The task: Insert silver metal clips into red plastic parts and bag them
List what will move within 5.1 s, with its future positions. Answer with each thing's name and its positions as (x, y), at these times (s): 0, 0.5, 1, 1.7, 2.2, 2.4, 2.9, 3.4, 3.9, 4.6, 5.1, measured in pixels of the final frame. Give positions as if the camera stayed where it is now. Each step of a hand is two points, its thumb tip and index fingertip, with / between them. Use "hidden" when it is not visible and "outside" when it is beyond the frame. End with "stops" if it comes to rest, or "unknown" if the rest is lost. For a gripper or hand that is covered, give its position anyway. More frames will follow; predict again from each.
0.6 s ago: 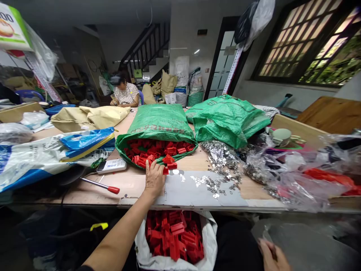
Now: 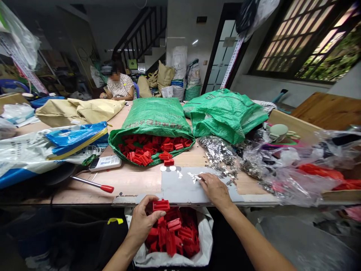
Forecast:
red plastic part: (161, 205) (163, 204) (162, 207) (164, 212) (167, 217) (168, 222) (169, 226) (164, 224) (162, 221) (160, 215) (161, 204)
thin metal hand tool: (201, 178) (198, 179) (176, 201) (176, 207) (181, 205) (181, 205) (181, 208) (184, 176) (182, 173) (178, 168) (175, 189)
small silver metal clip: (195, 178) (194, 181) (171, 202) (169, 207) hidden hidden hidden hidden hidden hidden hidden
small silver metal clip: hidden hidden hidden hidden hidden hidden hidden hidden hidden (177, 171) (166, 195)
left hand: (164, 211)/(159, 201) (165, 209)/(161, 198) (166, 209)/(165, 201) (168, 214)/(168, 205) (167, 219)/(171, 209) (171, 225)/(174, 215) (173, 234)/(173, 219) (166, 233)/(163, 218) (165, 228)/(162, 215) (164, 220)/(160, 209) (165, 206)/(163, 198)
right hand: (201, 180)/(198, 178) (197, 181)/(196, 180) (176, 203)/(173, 204) (173, 208)/(169, 211) (174, 210)/(177, 208) (172, 214)/(177, 211) (176, 223)/(174, 213) (182, 180)/(181, 178) (179, 172)/(178, 171) (177, 170)/(176, 170) (166, 195)/(168, 195)

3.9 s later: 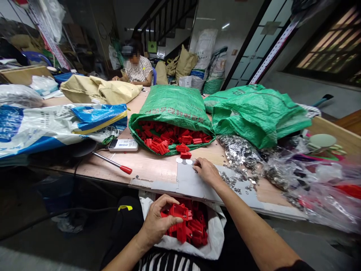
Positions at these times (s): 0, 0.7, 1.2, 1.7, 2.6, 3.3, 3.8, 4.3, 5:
red plastic part: (180, 212) (178, 205) (180, 195) (181, 194) (182, 185) (182, 184) (181, 188) (184, 190) (185, 198)
thin metal hand tool: (200, 168) (197, 163) (195, 184) (199, 184) (188, 190) (187, 189) (194, 191) (198, 192) hidden
small silver metal clip: hidden (195, 166) (185, 188) (185, 187) (185, 186) (185, 184) hidden hidden hidden
left hand: (183, 219)/(179, 206) (182, 211)/(178, 200) (183, 198)/(183, 190) (186, 198)/(182, 189) (184, 190)/(188, 181) (184, 190)/(188, 180) (185, 194)/(185, 186) (182, 186)/(178, 185) (183, 193)/(181, 195)
right hand: (195, 167)/(195, 166) (195, 165)/(194, 164) (185, 188)/(186, 189) (193, 188)/(189, 183) (193, 191)/(189, 191) (191, 190)/(187, 191) (197, 195)/(191, 192) (198, 195)/(191, 184) (195, 190)/(186, 189)

